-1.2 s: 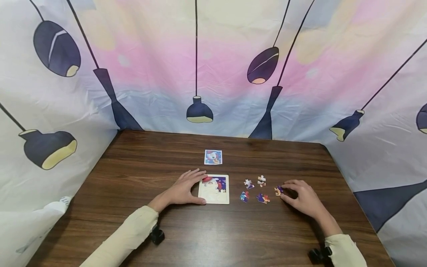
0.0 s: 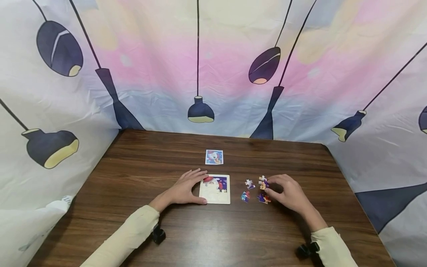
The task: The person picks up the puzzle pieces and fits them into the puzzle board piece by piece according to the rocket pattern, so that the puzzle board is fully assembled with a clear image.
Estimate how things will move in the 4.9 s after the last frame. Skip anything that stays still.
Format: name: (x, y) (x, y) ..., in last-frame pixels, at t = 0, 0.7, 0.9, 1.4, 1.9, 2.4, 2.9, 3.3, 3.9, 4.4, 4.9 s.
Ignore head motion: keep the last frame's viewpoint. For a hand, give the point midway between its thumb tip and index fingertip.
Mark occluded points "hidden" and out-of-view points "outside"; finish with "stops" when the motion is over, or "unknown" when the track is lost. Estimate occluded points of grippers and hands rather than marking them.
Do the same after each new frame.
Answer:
yellow and purple puzzle piece: (264, 186) (238, 190) (232, 191) (224, 194) stops
right hand: (262, 187) (235, 192) (229, 193) (220, 197) (219, 198) (217, 196) (218, 195) (232, 191) (254, 195) (263, 197) (263, 199)

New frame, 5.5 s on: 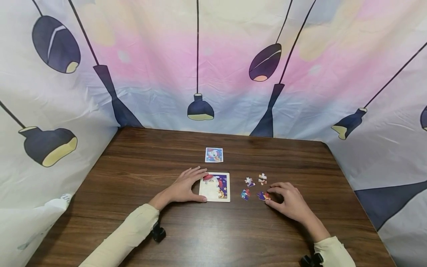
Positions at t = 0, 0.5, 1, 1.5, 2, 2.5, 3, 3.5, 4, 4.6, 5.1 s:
purple and red-orange puzzle piece: (264, 197) (264, 196) (264, 196) (256, 189) (240, 189) (227, 190) (218, 191) (215, 193) stops
right hand: (261, 197) (261, 198) (260, 197) (253, 191) (236, 190) (222, 192) (213, 194) stops

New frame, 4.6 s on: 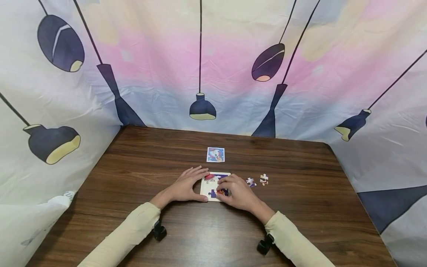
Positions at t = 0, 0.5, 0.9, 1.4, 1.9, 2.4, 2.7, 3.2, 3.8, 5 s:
blue and red puzzle piece: (247, 195) (247, 195) (247, 195) (247, 195) (247, 195) (247, 195) (247, 194) (248, 194) (239, 189) (210, 191)
right hand: (211, 195) (212, 194) (228, 185) (248, 188) (246, 196) (244, 198) (244, 199) (244, 198) (236, 192) (205, 193)

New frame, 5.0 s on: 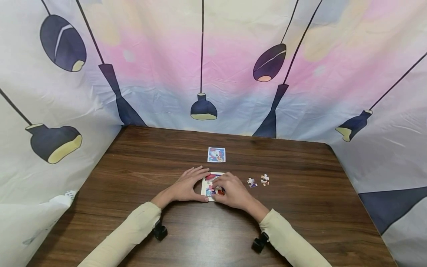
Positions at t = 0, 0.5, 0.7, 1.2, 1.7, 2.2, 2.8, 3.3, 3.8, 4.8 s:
right hand: (206, 193) (205, 193) (205, 193) (204, 193) (204, 193) (204, 194) (212, 186) (241, 176) (260, 178) (262, 181)

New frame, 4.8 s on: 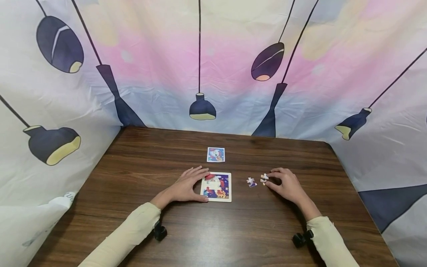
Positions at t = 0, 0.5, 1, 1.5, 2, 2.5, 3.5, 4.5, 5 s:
white puzzle piece with dark markings: (264, 179) (264, 179) (261, 178) (245, 181) (229, 182) (222, 183) (217, 184) stops
right hand: (262, 180) (262, 181) (258, 180) (241, 182) (226, 184) (217, 184) (212, 187) stops

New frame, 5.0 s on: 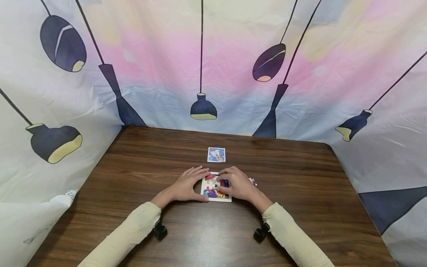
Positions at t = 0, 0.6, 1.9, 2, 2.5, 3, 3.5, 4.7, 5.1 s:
white and purple puzzle piece: (254, 182) hidden (252, 182) (251, 182) (251, 181) (251, 181) (251, 182) (252, 182) (247, 178)
right hand: (210, 186) (225, 177) (249, 181) (249, 181) (248, 184) (248, 186) (246, 180) (248, 184) (243, 179)

